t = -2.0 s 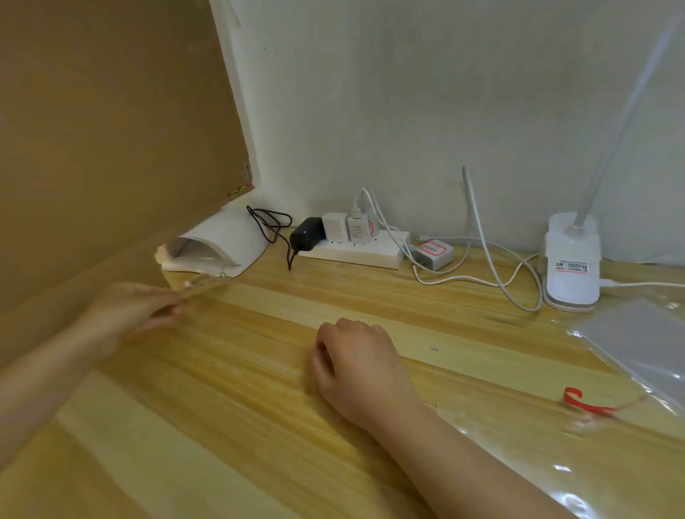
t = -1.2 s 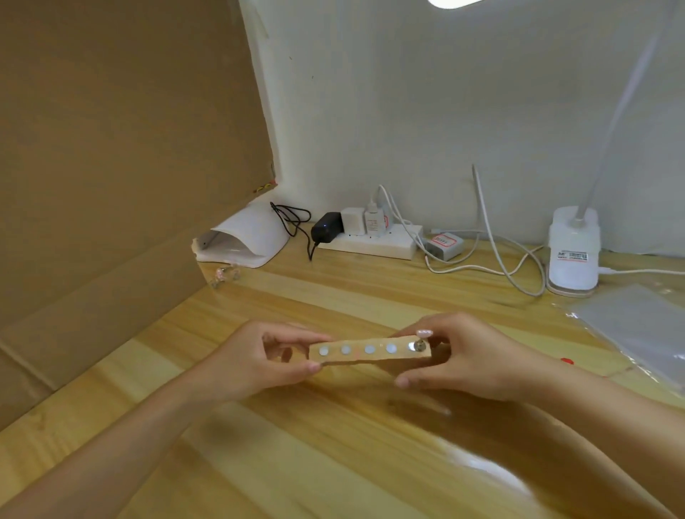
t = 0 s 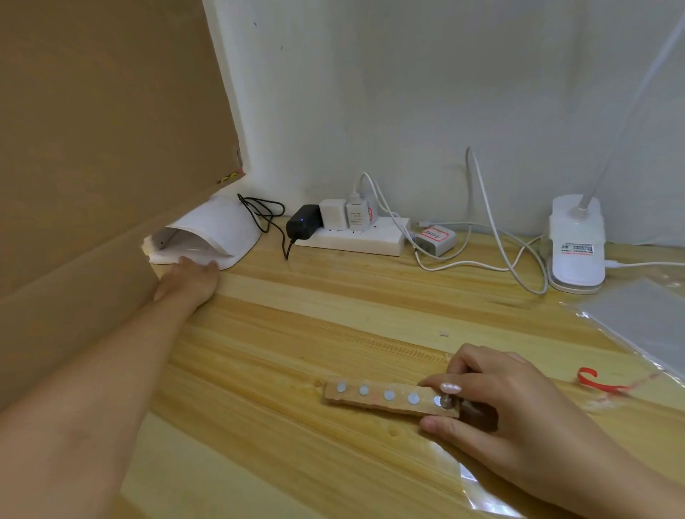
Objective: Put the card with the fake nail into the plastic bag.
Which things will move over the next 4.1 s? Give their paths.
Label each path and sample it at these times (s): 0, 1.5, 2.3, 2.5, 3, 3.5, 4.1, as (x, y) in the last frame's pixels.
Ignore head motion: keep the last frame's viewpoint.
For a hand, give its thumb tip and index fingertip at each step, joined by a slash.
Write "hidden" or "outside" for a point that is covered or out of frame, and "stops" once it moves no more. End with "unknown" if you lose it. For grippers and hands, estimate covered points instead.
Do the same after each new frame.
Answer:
wooden nail stand base with magnets: (391, 397) outside outside outside outside hidden hidden
metal nail holder peg: hidden (604, 443) hidden hidden hidden outside outside
left hand: (208, 260)/(182, 259) (609, 393)/(657, 381) outside outside unknown
right hand: (420, 427)/(411, 407) outside outside unknown

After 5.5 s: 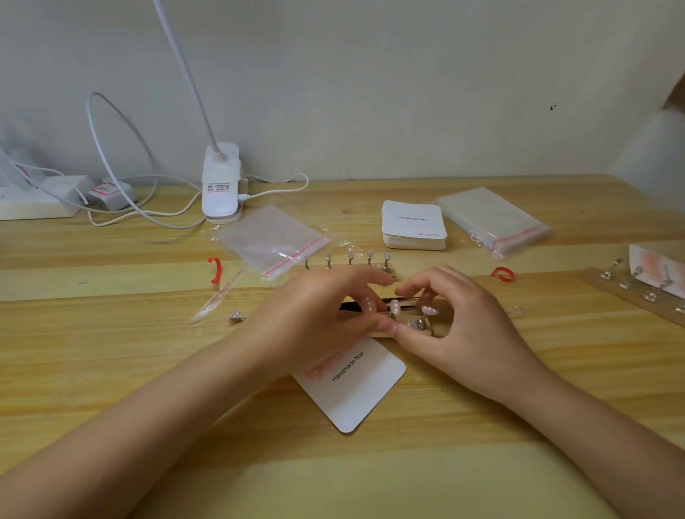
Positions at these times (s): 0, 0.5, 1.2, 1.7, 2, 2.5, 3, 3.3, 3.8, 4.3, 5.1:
wooden nail stand base with magnets: (383, 326) (376, 325) (383, 296) (411, 301) (404, 311) (374, 306) (360, 306) (360, 309) stops
white card with pink fake nails: (349, 380) (349, 380) (349, 380) (349, 380) (349, 380) (349, 380) (349, 380) (349, 380) (371, 364) (335, 393) (313, 410)
metal nail holder peg: (394, 318) (389, 321) (406, 299) (433, 298) (423, 305) (392, 297) (378, 299) stops
metal nail holder peg: (368, 314) (365, 315) (332, 276) (360, 290) (352, 305) (326, 305) (322, 308) (320, 311) (316, 315) stops
metal nail holder peg: (317, 297) (317, 297) (317, 297) (317, 297) (317, 300) (283, 275) (344, 289) (336, 299) (338, 308) stops
metal nail holder peg: (237, 317) (237, 317) (237, 317) (237, 317) (237, 317) (237, 317) (237, 317) (237, 317) (237, 317) (244, 323) (363, 303)
pink fake nail: (369, 305) (366, 306) (332, 263) (359, 274) (346, 290) (319, 291) (303, 288) (302, 293) (299, 301) (299, 301) hidden
pink fake nail: (313, 308) (313, 308) (313, 308) (313, 308) (317, 306) (286, 265) (345, 277) (333, 288) (331, 294) (331, 294) hidden
left hand: (397, 322)/(404, 275) (373, 314)/(396, 276) (340, 268)/(350, 240) (302, 289)/(320, 275) (319, 300)/(344, 288) (291, 276)/(297, 270) (343, 285)/(354, 261) (339, 301)/(344, 261) (231, 323)/(239, 308) (243, 315)/(240, 315) (377, 266)/(376, 253)
right hand: (378, 328)/(388, 299) (380, 343)/(382, 294) (392, 316)/(409, 281) (424, 320)/(428, 276) (415, 325)/(415, 284) (383, 312)/(388, 277) (372, 314)/(374, 272) (398, 294)/(401, 287) (409, 349)/(387, 342) (373, 441)/(363, 429) (423, 304)/(434, 303)

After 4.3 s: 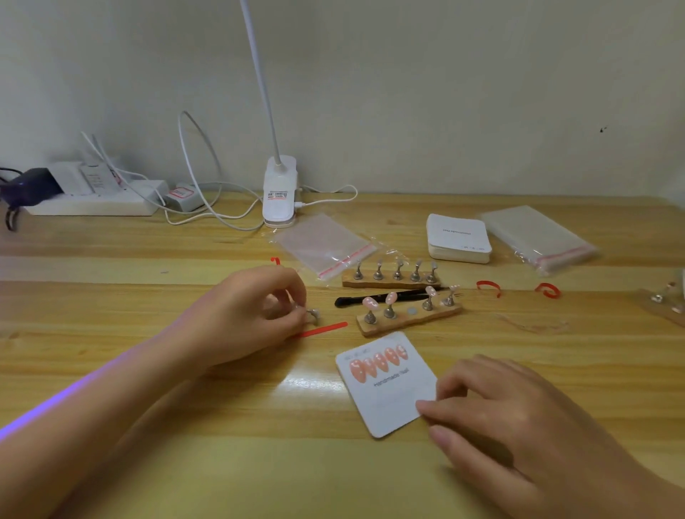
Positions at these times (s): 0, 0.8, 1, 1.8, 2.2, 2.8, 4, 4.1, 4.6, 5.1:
wooden nail stand base with magnets: (410, 315) (410, 315) (412, 315) (415, 317) (411, 313) (401, 309) stops
white card with pink fake nails: (390, 383) (367, 398) (367, 398) (367, 398) (392, 394) (401, 357) (401, 357) (401, 357) (401, 357) (389, 356)
metal nail holder peg: (370, 317) (370, 317) (370, 317) (374, 309) (369, 307) (361, 302) stops
metal nail holder peg: (390, 311) (390, 311) (390, 311) (393, 307) (388, 306) (380, 300) stops
metal nail holder peg: (311, 315) (412, 306) (413, 307) (419, 309) (413, 306) (404, 301) stops
pink fake nail: (370, 303) hidden hidden (374, 295) (369, 292) (360, 289) (365, 259) (366, 246) (392, 324) (369, 362)
pink fake nail: (391, 299) hidden hidden (393, 293) (389, 291) (381, 287) stops
pink fake nail: hidden (405, 297) (406, 298) (420, 295) (416, 293) (407, 288) hidden hidden (407, 288) (407, 288)
left hand: (305, 309)/(305, 308) (427, 274)/(426, 261) (433, 276)/(426, 261) (376, 378)/(370, 371) (380, 413)/(393, 364) (356, 311)/(344, 310) (369, 299)/(363, 300) (371, 299)/(364, 299) (365, 338)/(363, 326) (373, 382)/(373, 365)
right hand: (430, 425)/(414, 418) (470, 311)/(483, 310) (449, 322)/(474, 301) (439, 325)/(451, 304) (434, 318)/(442, 298) (433, 306)/(437, 273) (357, 250)/(355, 261) (361, 237)/(358, 247) (395, 325)/(381, 318) (380, 356)/(374, 357)

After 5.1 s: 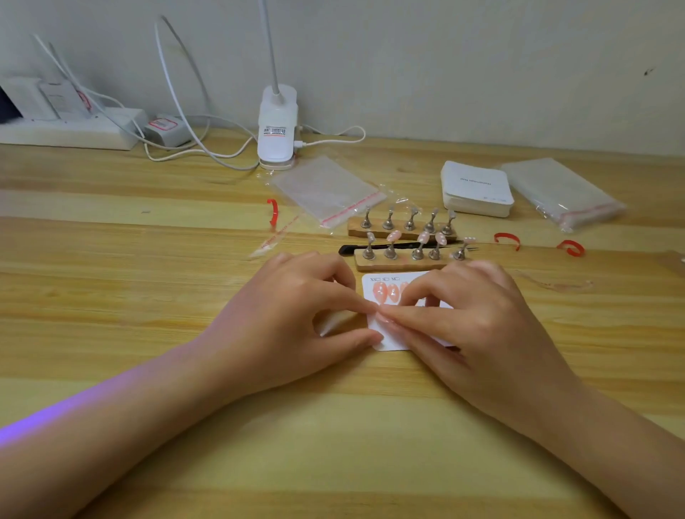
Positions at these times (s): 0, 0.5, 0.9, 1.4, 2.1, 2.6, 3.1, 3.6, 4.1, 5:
white card with pink fake nails: (401, 310) (405, 310) (405, 311) (405, 311) (406, 311) (421, 333) (416, 322) (415, 323) (420, 321) (414, 311)
pink fake nail: (382, 315) (385, 321) (386, 321) (386, 325) (386, 325) (386, 322) (384, 309) (379, 321) (391, 327) (392, 324)
left hand: (386, 336)/(383, 319) (387, 336)/(385, 317) (386, 340)/(384, 318) (391, 337)/(385, 317) (390, 335)/(386, 313) (382, 321)/(380, 296) (387, 342)/(387, 320) (389, 326)/(377, 329) (397, 356)/(379, 347) (384, 342)/(374, 349)
right hand: (394, 309)/(385, 310) (392, 315)/(394, 319) (394, 315)/(397, 322) (396, 323)/(399, 327) (395, 328)/(389, 342) (407, 318)/(385, 320) (420, 313)/(406, 322) (404, 317)/(382, 314) (391, 331)/(380, 326) (393, 326)/(383, 317)

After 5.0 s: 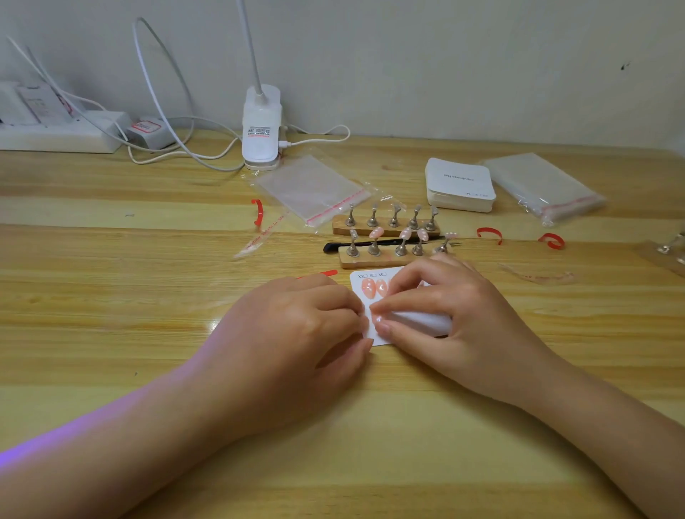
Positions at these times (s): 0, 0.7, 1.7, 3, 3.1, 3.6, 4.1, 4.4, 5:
white card with pink fake nails: (398, 307) (398, 305) (400, 304) (376, 307) stops
pink fake nail: (377, 320) (377, 319) (385, 320) (350, 320) (350, 320) (350, 320) (350, 320) (350, 320) (356, 319)
pink fake nail: (376, 233) (376, 233) (376, 233) hidden hidden (379, 215) (405, 189) (409, 227) (379, 304)
left hand: (366, 338)/(358, 345) (367, 340)/(357, 345) (375, 336)/(388, 338) (368, 245)/(384, 211) (369, 244)/(384, 212) (378, 247)/(378, 220) (382, 248)/(383, 217) (361, 232)/(368, 209) (366, 341)/(365, 325)
right hand: (375, 322)/(367, 314) (375, 326)/(365, 317) (389, 311)/(381, 321) (355, 216)/(365, 219) (355, 212)/(367, 216) (375, 196)/(391, 226) (403, 175)/(408, 204) (406, 223)/(400, 241) (375, 308)/(366, 301)

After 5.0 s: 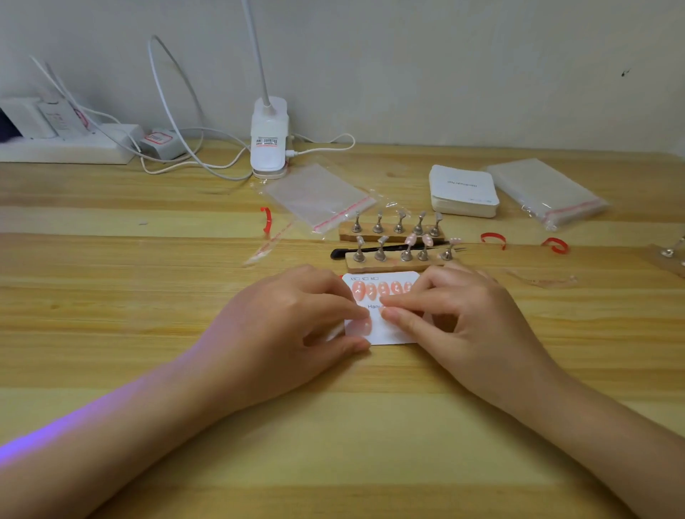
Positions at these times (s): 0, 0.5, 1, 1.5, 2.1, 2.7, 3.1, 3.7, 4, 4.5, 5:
pink fake nail: (385, 308) (378, 321) stops
pink fake nail: (411, 240) (411, 240) (411, 240) (411, 240) (411, 240) (411, 240) (411, 240) (410, 239) (409, 239) (416, 220) (439, 206)
left hand: (374, 345)/(372, 329) (377, 340)/(373, 332) (374, 341)/(375, 330) (375, 336)/(376, 328) (374, 339)/(374, 330) (376, 339)/(376, 324) (384, 339)/(381, 312) (418, 251)/(421, 216) (409, 244)/(418, 219) (411, 250)/(412, 221) (431, 229)/(419, 202)
right hand: (382, 312)/(373, 306) (384, 316)/(374, 319) (382, 312)/(388, 324) (386, 317)/(400, 327) (393, 315)/(408, 339) (393, 312)/(412, 343) (412, 264)/(402, 266) (402, 235)/(401, 230) (408, 232)/(416, 238) (413, 208)/(413, 229) (433, 197)/(429, 224)

